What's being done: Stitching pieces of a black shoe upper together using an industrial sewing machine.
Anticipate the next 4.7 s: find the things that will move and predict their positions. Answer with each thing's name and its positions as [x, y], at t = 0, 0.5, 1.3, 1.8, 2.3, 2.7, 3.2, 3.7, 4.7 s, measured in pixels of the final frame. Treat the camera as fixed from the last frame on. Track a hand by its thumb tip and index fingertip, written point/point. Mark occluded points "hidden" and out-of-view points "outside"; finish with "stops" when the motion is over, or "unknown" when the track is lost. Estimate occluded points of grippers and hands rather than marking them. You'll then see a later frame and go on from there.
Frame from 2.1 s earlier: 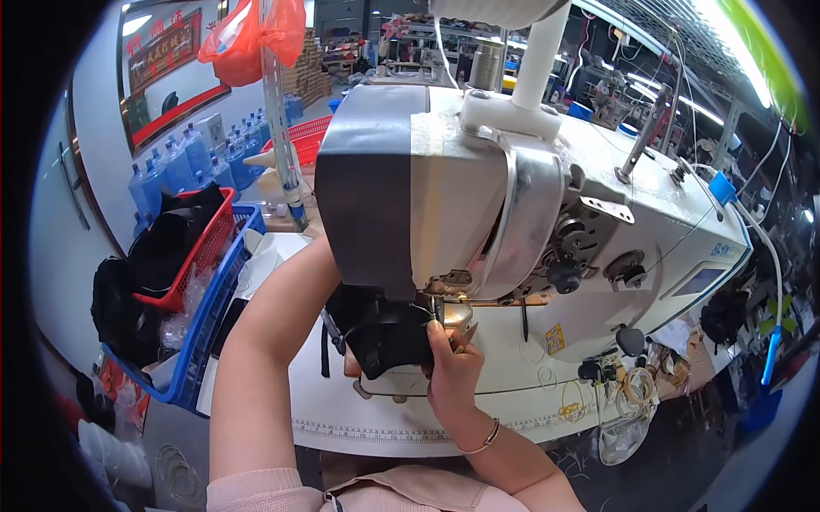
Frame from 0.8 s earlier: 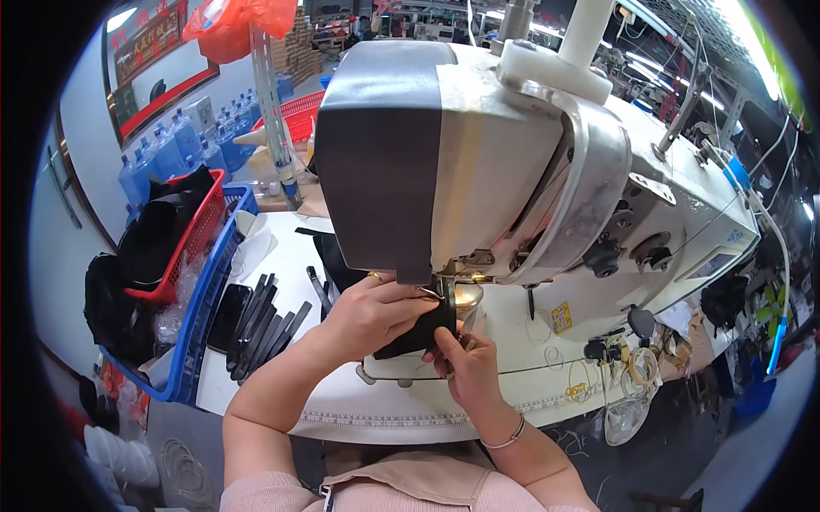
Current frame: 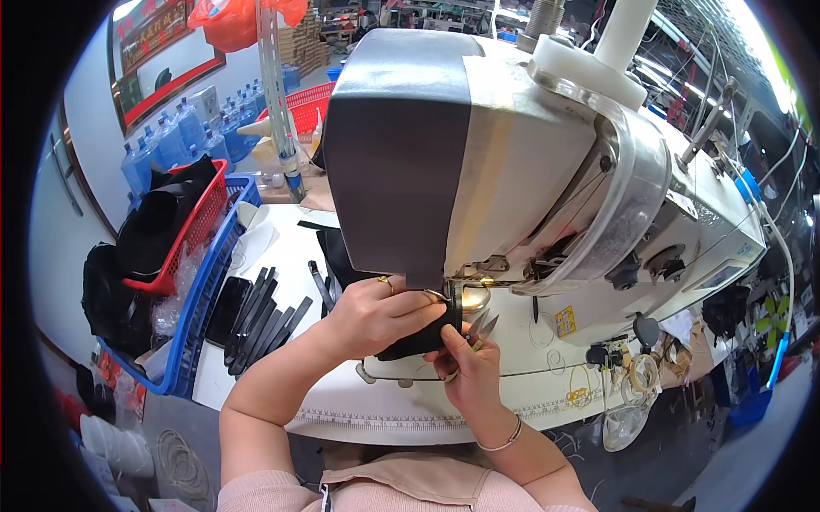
black shoe upper with straps: [410, 335] [410, 336] [410, 331] [411, 328] [409, 326] [408, 317] [367, 286] stops
small metal scissors: [477, 335] [478, 336] [476, 338] [474, 348] [452, 360] [451, 351] [448, 348] [446, 347] hidden
left hand: [416, 324]/[439, 308] [420, 322]/[442, 308] [417, 319]/[438, 307] [412, 316]/[435, 305] [418, 308]/[434, 299] [421, 298]/[426, 293] [408, 313]/[430, 298] [413, 313]/[430, 303] [420, 314]/[436, 304]
right hand: [447, 327]/[439, 324] [449, 326]/[440, 326] [447, 322]/[441, 327] [447, 338]/[453, 336] [451, 341]/[449, 323] [455, 332]/[451, 313] [454, 331]/[447, 311] [453, 328]/[448, 309] [635, 339]/[638, 329]

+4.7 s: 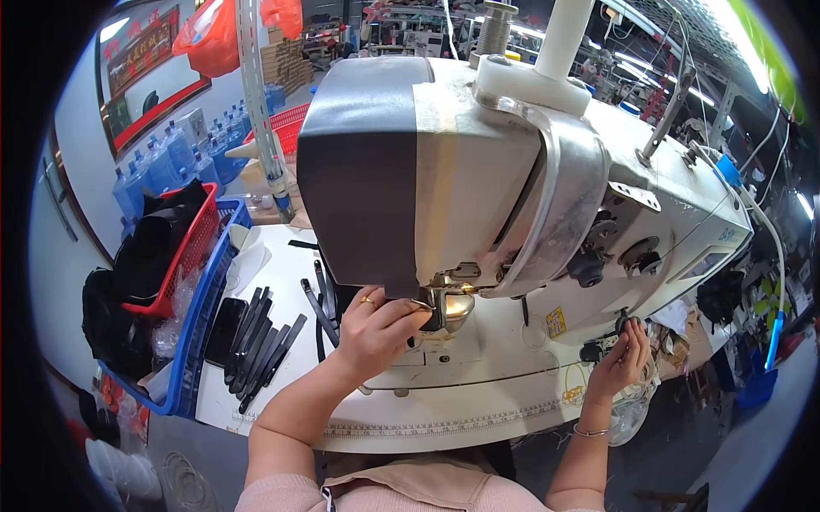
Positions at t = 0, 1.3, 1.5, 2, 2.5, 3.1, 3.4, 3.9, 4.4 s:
black shoe upper with straps: [351, 300] [349, 290] [353, 279] [352, 291] [349, 295] [350, 293] [349, 287] [362, 278] [357, 293]
small metal scissors: hidden hidden hidden [454, 367] [450, 365] [449, 362] [449, 353] [498, 372] hidden
left hand: [408, 324]/[423, 313] [417, 333]/[430, 325] [426, 334]/[440, 325] [407, 337]/[425, 325] [409, 340]/[426, 325] [409, 332]/[426, 320] [409, 324]/[423, 315] [430, 321]/[438, 309] [304, 222]/[298, 212]
right hand: [626, 334]/[629, 323] [622, 332]/[629, 316] [525, 354]/[524, 342] [449, 341]/[446, 325] [441, 346]/[444, 327] [439, 344]/[444, 325] [444, 339]/[445, 317] [489, 353]/[482, 347] [468, 374]/[457, 362]

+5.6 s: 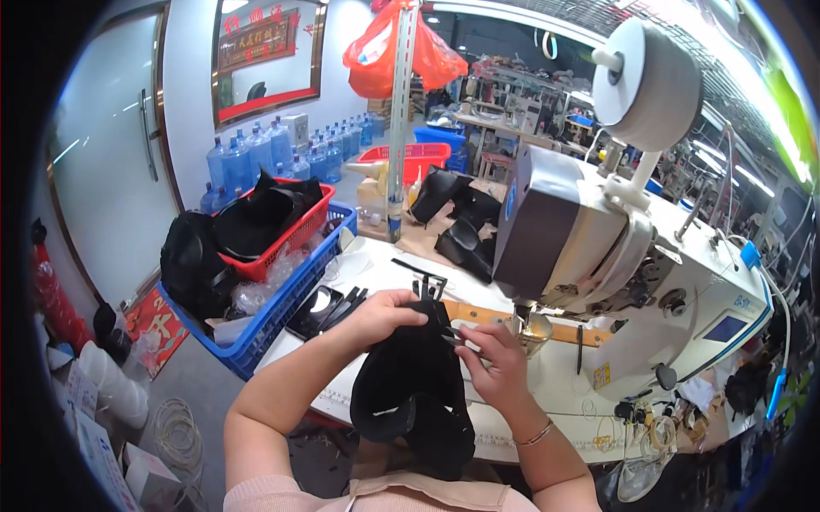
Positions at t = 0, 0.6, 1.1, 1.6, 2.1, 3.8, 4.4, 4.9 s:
black shoe upper with straps: [413, 381] [410, 392] [413, 394] [410, 394] [408, 394] [390, 432] [415, 377] [414, 366]
small metal scissors: [459, 338] [460, 360] [452, 355] [460, 357] [472, 356] [437, 382] [521, 404] [495, 378]
right hand: [463, 347]/[464, 331] [467, 371]/[471, 355] [460, 366]/[462, 353] [468, 369]/[469, 357] [478, 363]/[473, 352] [440, 401]/[435, 392] [497, 401]/[494, 389] [470, 367]/[466, 365]

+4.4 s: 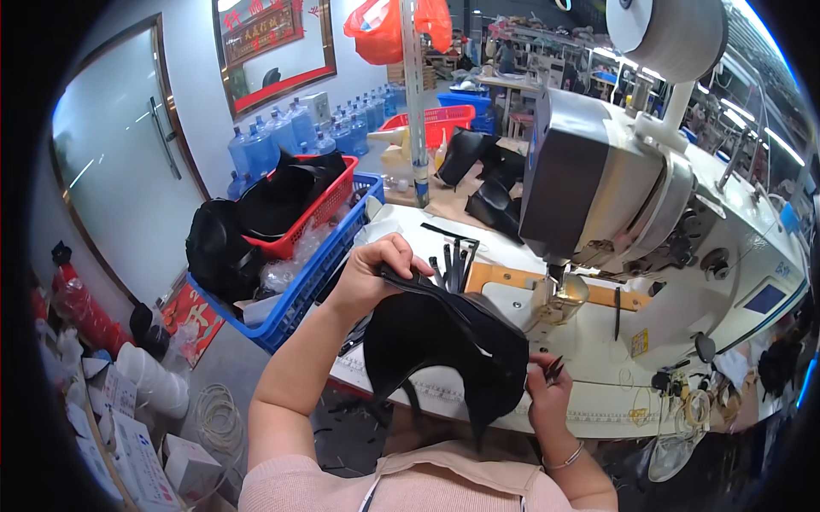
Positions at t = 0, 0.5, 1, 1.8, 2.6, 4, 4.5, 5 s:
black shoe upper with straps: [442, 346] [442, 335] [432, 351] [464, 368] [478, 347] [459, 352] [460, 365] [452, 374]
small metal scissors: [553, 371] [527, 344] [498, 378] [544, 379] hidden hidden [551, 413] [569, 376]
left hand: [419, 292]/[405, 282] [398, 285]/[395, 267] [467, 385]/[459, 363] [380, 350]/[375, 359] [439, 356]/[433, 337] [464, 407]/[472, 391] [463, 433]/[471, 414] [394, 417]/[426, 409]
right hand: [528, 369]/[526, 356] [500, 333]/[496, 331] [477, 373]/[473, 378] [517, 385]/[529, 392] [568, 337]/[569, 329] [537, 417]/[516, 430] [547, 407]/[535, 396] [546, 381]/[561, 348]

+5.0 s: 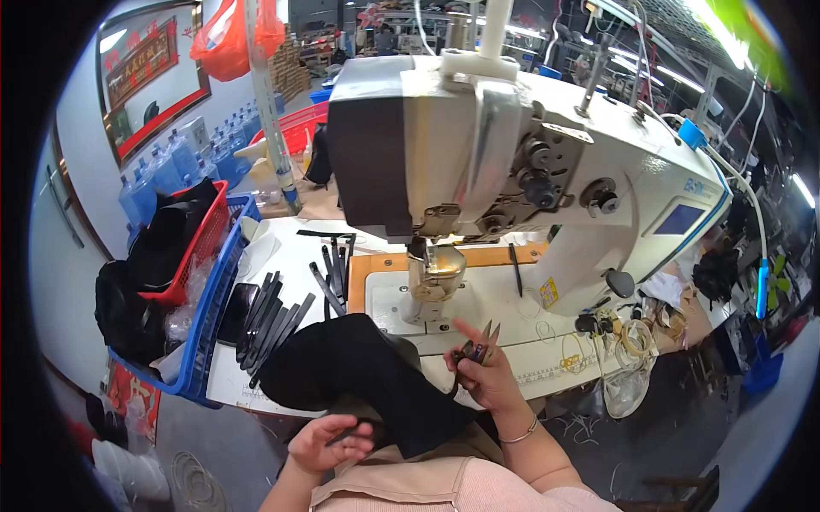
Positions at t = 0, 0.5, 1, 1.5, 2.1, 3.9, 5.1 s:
black shoe upper with straps: [363, 378] [344, 366] [342, 362] [341, 365] [338, 360] [128, 271] [117, 263]
small metal scissors: [484, 348] [452, 391] [453, 396] [453, 401] [431, 396] hidden [511, 352]
black shoe upper: [362, 202] [362, 202] [362, 202] [362, 202] [362, 202] [362, 202] [367, 186]
left hand: [323, 435]/[351, 419] [382, 393]/[386, 390] [376, 391]/[381, 381] [390, 394]/[397, 388] [393, 410]/[383, 371] [144, 272]/[113, 259] [361, 182]/[358, 183]
right hand: [460, 360]/[468, 322] [427, 381]/[416, 370] [418, 405]/[409, 403] [413, 400]/[415, 404] [406, 388]/[399, 371] [506, 384]/[504, 374] [511, 361]/[503, 345]

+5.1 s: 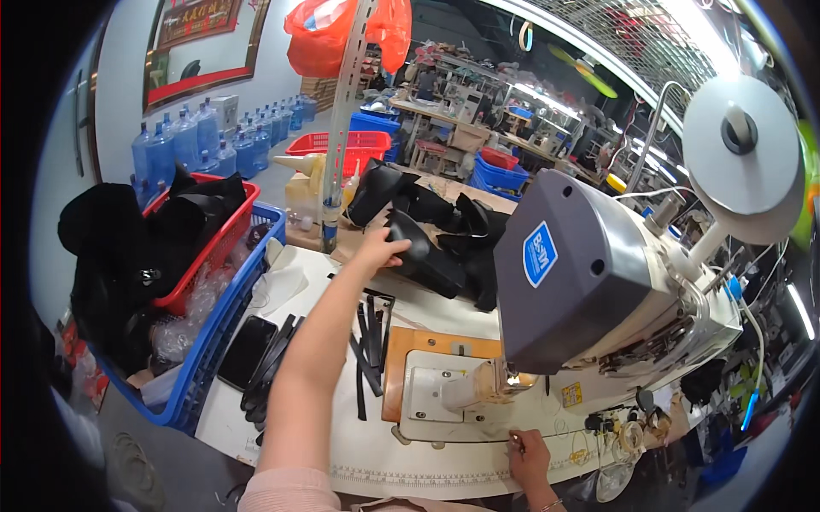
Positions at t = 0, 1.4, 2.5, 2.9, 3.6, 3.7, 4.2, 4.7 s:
small metal scissors: [516, 442] [516, 480] [551, 438] stops
black shoe upper: [425, 256] [400, 489] [436, 497] [445, 505] [442, 502] [441, 500] [437, 503] [426, 427]
left hand: [409, 242]/[402, 241] outside [388, 456]/[380, 435] [410, 444]/[416, 425] [418, 439]/[430, 426] [419, 435]/[422, 423] [426, 435]/[418, 431] [408, 485]/[414, 475]
right hand: [516, 451]/[512, 435] [489, 474]/[491, 479] [447, 434]/[455, 423] [463, 440]/[457, 436] [454, 437]/[453, 435] [453, 438]/[453, 435] [450, 438]/[453, 436] [426, 475]/[430, 475]

